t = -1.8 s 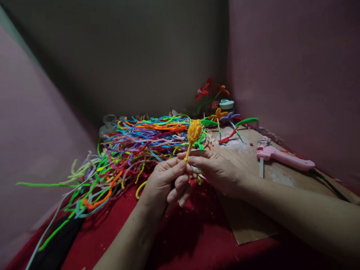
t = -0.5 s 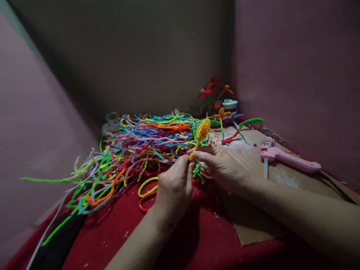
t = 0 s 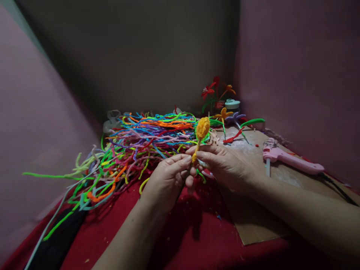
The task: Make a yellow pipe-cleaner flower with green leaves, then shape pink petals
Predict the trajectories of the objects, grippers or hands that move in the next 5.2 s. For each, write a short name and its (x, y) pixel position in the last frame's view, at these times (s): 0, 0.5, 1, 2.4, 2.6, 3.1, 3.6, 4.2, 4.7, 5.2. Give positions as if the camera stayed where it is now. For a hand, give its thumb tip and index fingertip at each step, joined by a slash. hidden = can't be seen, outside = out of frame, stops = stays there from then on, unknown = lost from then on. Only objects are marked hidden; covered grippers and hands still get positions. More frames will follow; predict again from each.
left hand: (194, 160)/(197, 162) (193, 164)/(198, 159) (194, 166)/(197, 161) (199, 163)/(199, 160) (199, 162)/(198, 162) (199, 162)/(199, 163) (197, 159)/(200, 158) (200, 164)/(199, 167) (196, 160)/(199, 164) (196, 158)/(200, 161)

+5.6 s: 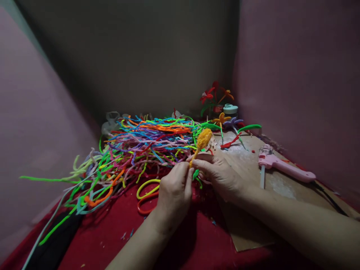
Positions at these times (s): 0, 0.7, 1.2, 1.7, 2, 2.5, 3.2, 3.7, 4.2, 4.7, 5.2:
left hand: (196, 172)/(199, 175) (192, 165)/(194, 173) (194, 167)/(200, 178) (190, 168)/(195, 170) (190, 165)/(191, 172) (192, 167)/(195, 172) (196, 163)/(194, 170) (192, 164)/(193, 170) (194, 168)/(202, 159) (195, 167)/(197, 167) (190, 165)/(192, 170)

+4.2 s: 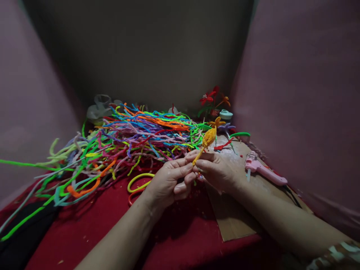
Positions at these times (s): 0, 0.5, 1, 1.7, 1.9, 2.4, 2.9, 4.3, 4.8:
yellow pipe-cleaner flower: (208, 140) (210, 140) (204, 140) (203, 139) (203, 139) (203, 140) (200, 140) (205, 138) (212, 135)
left hand: (196, 166)/(202, 158) (194, 165)/(196, 165) (190, 162)/(191, 167) (193, 162)/(194, 166) (193, 164)/(195, 168) (193, 170)/(194, 164) (193, 164)/(194, 166) (196, 162)/(198, 171) (202, 159)/(198, 163)
right hand: (196, 164)/(188, 159) (196, 158)/(190, 156) (193, 162)/(186, 163) (193, 160)/(185, 160) (194, 161)/(188, 160) (194, 159)/(189, 162) (192, 160)/(184, 159) (196, 159)/(191, 163) (201, 150)/(195, 155)

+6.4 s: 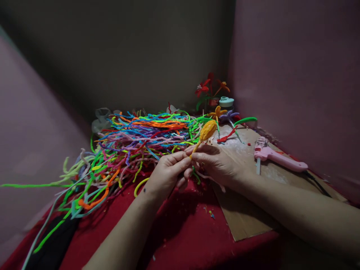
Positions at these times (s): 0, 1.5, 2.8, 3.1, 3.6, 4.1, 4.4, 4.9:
left hand: (193, 157)/(195, 166) (192, 157)/(191, 165) (191, 161)/(190, 161) (189, 161)/(191, 161) (191, 158)/(193, 163) (191, 157)/(193, 162) (196, 159)/(193, 166) (188, 162)/(190, 164)

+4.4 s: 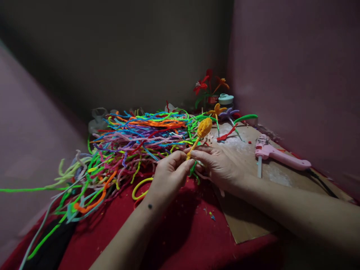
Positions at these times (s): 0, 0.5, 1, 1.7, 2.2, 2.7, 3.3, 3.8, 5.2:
left hand: (195, 160)/(192, 166) (187, 163)/(189, 165) (187, 160)/(190, 164) (189, 157)/(190, 164) (196, 163)/(196, 162) (186, 163)/(191, 160) (192, 157)/(191, 164) (188, 157)/(190, 162) (191, 158)/(192, 165)

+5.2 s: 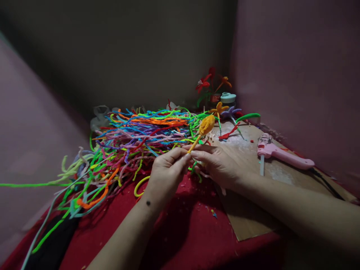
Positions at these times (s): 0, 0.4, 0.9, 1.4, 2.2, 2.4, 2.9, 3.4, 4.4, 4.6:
left hand: (193, 156)/(194, 162) (193, 155)/(193, 163) (188, 161)/(191, 156) (193, 156)/(196, 160) (193, 160)/(194, 160) (189, 162)/(194, 160) (193, 156)/(196, 159) (193, 157)/(196, 159) (189, 159)/(193, 156) (192, 157)/(196, 156)
right hand: (191, 154)/(184, 151) (192, 155)/(184, 150) (193, 154)/(189, 155) (192, 154)/(184, 153) (194, 152)/(193, 149) (193, 152)/(189, 154) (193, 154)/(186, 151) stops

